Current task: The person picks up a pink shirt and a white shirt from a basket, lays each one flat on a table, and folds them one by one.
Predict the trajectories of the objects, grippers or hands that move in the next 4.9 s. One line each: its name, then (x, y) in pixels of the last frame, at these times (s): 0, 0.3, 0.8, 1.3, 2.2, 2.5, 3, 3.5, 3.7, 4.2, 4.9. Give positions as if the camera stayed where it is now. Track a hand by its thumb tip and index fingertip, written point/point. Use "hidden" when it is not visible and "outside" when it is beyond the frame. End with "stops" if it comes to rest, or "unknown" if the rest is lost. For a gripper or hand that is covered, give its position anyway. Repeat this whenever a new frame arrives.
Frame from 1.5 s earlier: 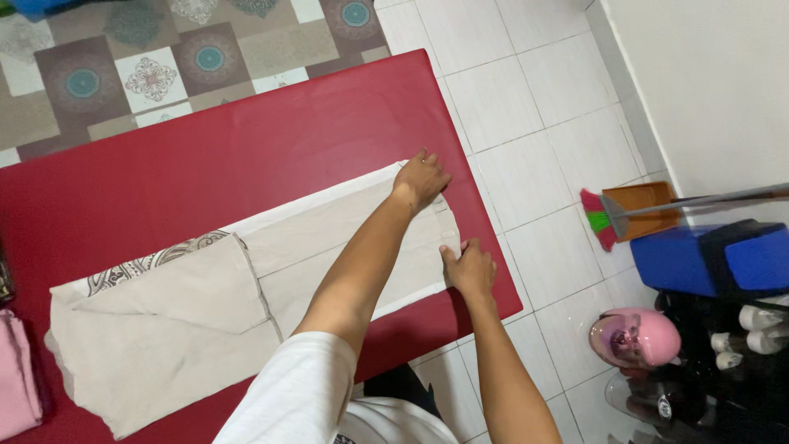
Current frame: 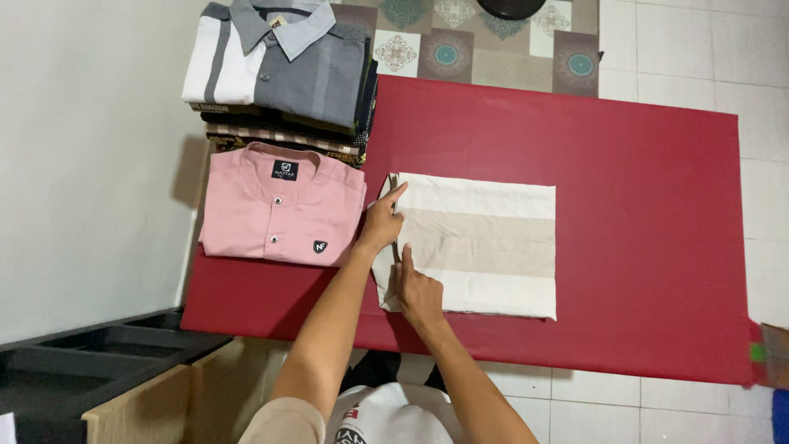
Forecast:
white and beige patterned shirt: (469, 245) (473, 245) (460, 239) (459, 240) (484, 237) (473, 236) (459, 235) (455, 236) (461, 242) (521, 201) (492, 244)
left hand: (401, 216)/(405, 182) (399, 216)/(405, 185) (439, 240)/(429, 211) (442, 246)/(430, 213) (569, 195)/(556, 199) (452, 193)/(445, 193) (446, 200)/(445, 175) (459, 196)/(471, 165) (473, 190)/(478, 178) (460, 195)/(465, 196) (439, 220)/(424, 217)
right hand: (397, 267)/(409, 246) (400, 270)/(404, 248) (508, 189)/(527, 167) (525, 271)/(546, 246) (543, 282)/(561, 241) (449, 282)/(469, 235) (446, 256)/(453, 230) (470, 268)/(502, 246) (479, 272)/(487, 263) (553, 247)/(549, 241) (549, 219)/(556, 224)

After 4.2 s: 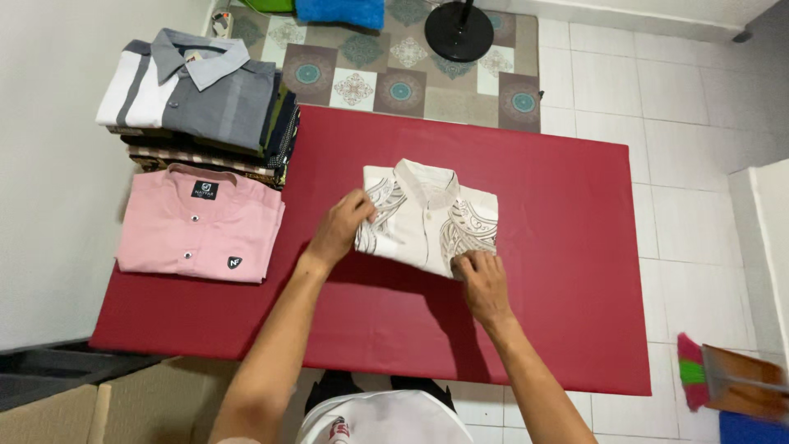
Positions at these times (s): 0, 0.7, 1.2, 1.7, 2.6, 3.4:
white and beige patterned shirt: (427, 222) (415, 265) (411, 263) (414, 264) (399, 252) (227, 220)
left hand: (365, 216)/(368, 216) (362, 241)/(349, 238) (362, 235)/(352, 226) (359, 235)/(348, 235) (347, 230)/(350, 235) (171, 202)/(162, 195)
right hand: (464, 266)/(459, 260) (467, 240)/(478, 245) (476, 238)/(472, 244) (476, 234)/(481, 236) (448, 238)/(440, 243) (272, 213)/(302, 207)

